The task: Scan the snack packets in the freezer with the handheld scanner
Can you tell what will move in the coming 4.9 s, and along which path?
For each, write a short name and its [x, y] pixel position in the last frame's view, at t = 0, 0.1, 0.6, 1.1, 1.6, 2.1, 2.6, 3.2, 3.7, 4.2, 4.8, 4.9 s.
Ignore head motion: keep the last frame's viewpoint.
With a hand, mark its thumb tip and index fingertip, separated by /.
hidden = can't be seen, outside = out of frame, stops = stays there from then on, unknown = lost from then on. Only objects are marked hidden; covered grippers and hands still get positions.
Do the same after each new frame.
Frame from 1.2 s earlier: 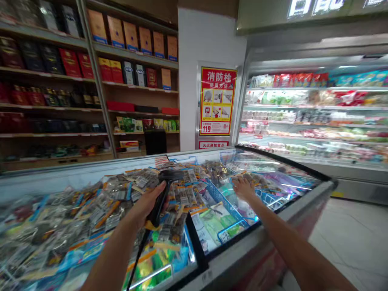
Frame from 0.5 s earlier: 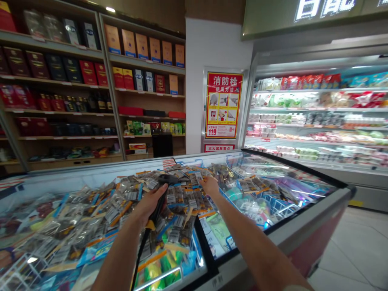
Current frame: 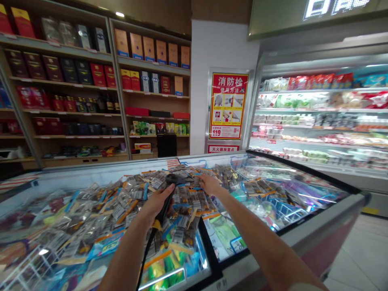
black and yellow barcode scanner: [169, 192] [168, 192] [175, 193] [189, 199] [189, 197] [182, 195] [180, 195] [169, 193] [175, 194] [187, 197] stops
clear snack packet with barcode label: [198, 184] [197, 184] [215, 193] [225, 184] [226, 183] [235, 185] [247, 186] hidden hidden hidden hidden hidden
orange-edged snack packet: hidden hidden hidden hidden hidden hidden [202, 201] [201, 200] [212, 187] [224, 186] stops
left hand: [176, 183]/[175, 196] [176, 183]/[175, 197] [181, 185]/[180, 197] [192, 191]/[194, 206] [193, 190]/[193, 204] [185, 186]/[189, 197] [182, 185]/[185, 197] [177, 184]/[174, 197] [182, 185]/[180, 198] [191, 188]/[194, 201] stops
right hand: [202, 182]/[198, 179] [202, 185]/[200, 185] [215, 192]/[216, 190] [227, 191]/[228, 186] [229, 192]/[229, 187] [238, 189]/[239, 186] [243, 195]/[239, 189] [208, 195]/[213, 203] [211, 190]/[212, 187] [223, 189]/[222, 185] stops

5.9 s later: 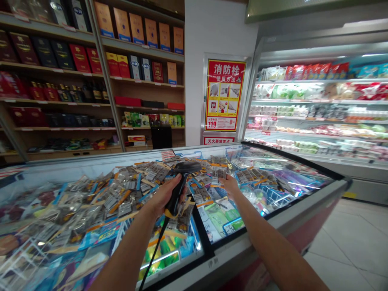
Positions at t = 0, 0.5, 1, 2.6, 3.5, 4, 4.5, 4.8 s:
black and yellow barcode scanner: [179, 184] [186, 182] [189, 183] [166, 183] [183, 186] [181, 184] [175, 182] [175, 182]
clear snack packet with barcode label: hidden hidden hidden hidden [224, 170] [223, 170] [230, 172] [242, 176]
left hand: [183, 174]/[186, 187] [190, 173]/[192, 185] [192, 176]/[194, 186] [173, 174]/[171, 185] [186, 177]/[188, 192] [183, 176]/[188, 187] [178, 173]/[181, 184] [178, 173]/[180, 183]

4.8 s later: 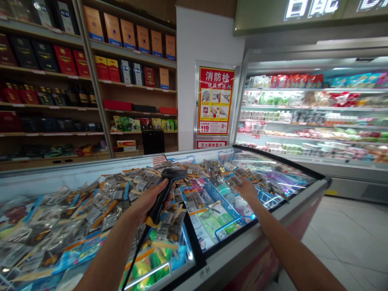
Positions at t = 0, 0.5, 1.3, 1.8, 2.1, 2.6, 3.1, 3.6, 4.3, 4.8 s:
black and yellow barcode scanner: [165, 189] [160, 189] [158, 192] [169, 193] [171, 194] [172, 194] [168, 192] [165, 193] [131, 213] [127, 219]
orange-edged snack packet: [193, 200] [193, 200] [195, 202] [207, 183] [212, 179] [213, 178] [224, 179] [234, 179] hidden hidden
left hand: [169, 180]/[171, 191] [164, 180]/[166, 191] [165, 182]/[162, 194] [175, 184]/[175, 198] [174, 185]/[177, 198] [174, 186]/[176, 198] [172, 183]/[174, 194] [169, 182]/[172, 193] [139, 198]/[140, 211] [132, 203]/[138, 216]
right hand: [237, 186]/[239, 177] [229, 183]/[229, 175] [195, 202]/[201, 196] [211, 182]/[209, 179] [216, 180]/[216, 176] [217, 180]/[217, 177] unknown

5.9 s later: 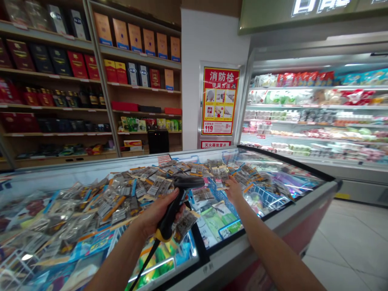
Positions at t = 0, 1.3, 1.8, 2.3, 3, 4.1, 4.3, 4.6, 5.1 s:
black and yellow barcode scanner: [178, 200] [176, 193] [172, 193] [160, 194] [173, 194] [174, 193] [172, 194] [171, 194] [158, 191]
clear snack packet with barcode label: [222, 177] hidden [260, 184] hidden hidden hidden hidden hidden hidden
blue-edged snack packet: [202, 195] [202, 195] [202, 195] [202, 195] [216, 177] [221, 177] [233, 174] [235, 181] hidden
left hand: [179, 189]/[185, 202] [181, 183]/[184, 193] [177, 184]/[178, 195] [168, 184]/[164, 200] [177, 184]/[178, 197] [177, 183]/[182, 194] [177, 183]/[178, 198] [176, 183]/[178, 198] [165, 180]/[165, 190]

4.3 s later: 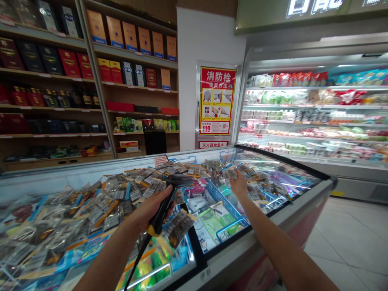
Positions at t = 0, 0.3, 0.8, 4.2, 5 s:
black and yellow barcode scanner: [168, 197] [166, 197] [153, 194] [167, 197] [165, 198]
left hand: [173, 186]/[174, 201] [172, 185]/[174, 201] [160, 182]/[161, 193] [171, 187]/[174, 199] [171, 188]/[172, 199]
right hand: [231, 178]/[234, 169] [230, 185]/[231, 176] [223, 177]/[224, 171] [247, 178]/[249, 170] [223, 178]/[222, 174]

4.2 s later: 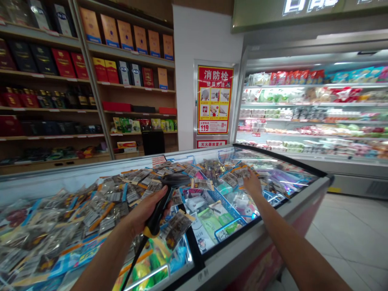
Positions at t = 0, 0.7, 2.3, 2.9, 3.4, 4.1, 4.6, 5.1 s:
black and yellow barcode scanner: [164, 198] [162, 199] [164, 199] [165, 198] [164, 198] [164, 199] [153, 196] [150, 199]
left hand: [168, 187]/[171, 200] [168, 188]/[169, 200] [169, 187]/[170, 199] [167, 187]/[171, 198] [169, 187]/[172, 198] [167, 188]/[170, 201] [156, 186]/[160, 193] [153, 187]/[156, 199]
right hand: [246, 177]/[247, 168] [221, 178]/[221, 174] [214, 181]/[214, 178] [213, 180]/[214, 176] unknown

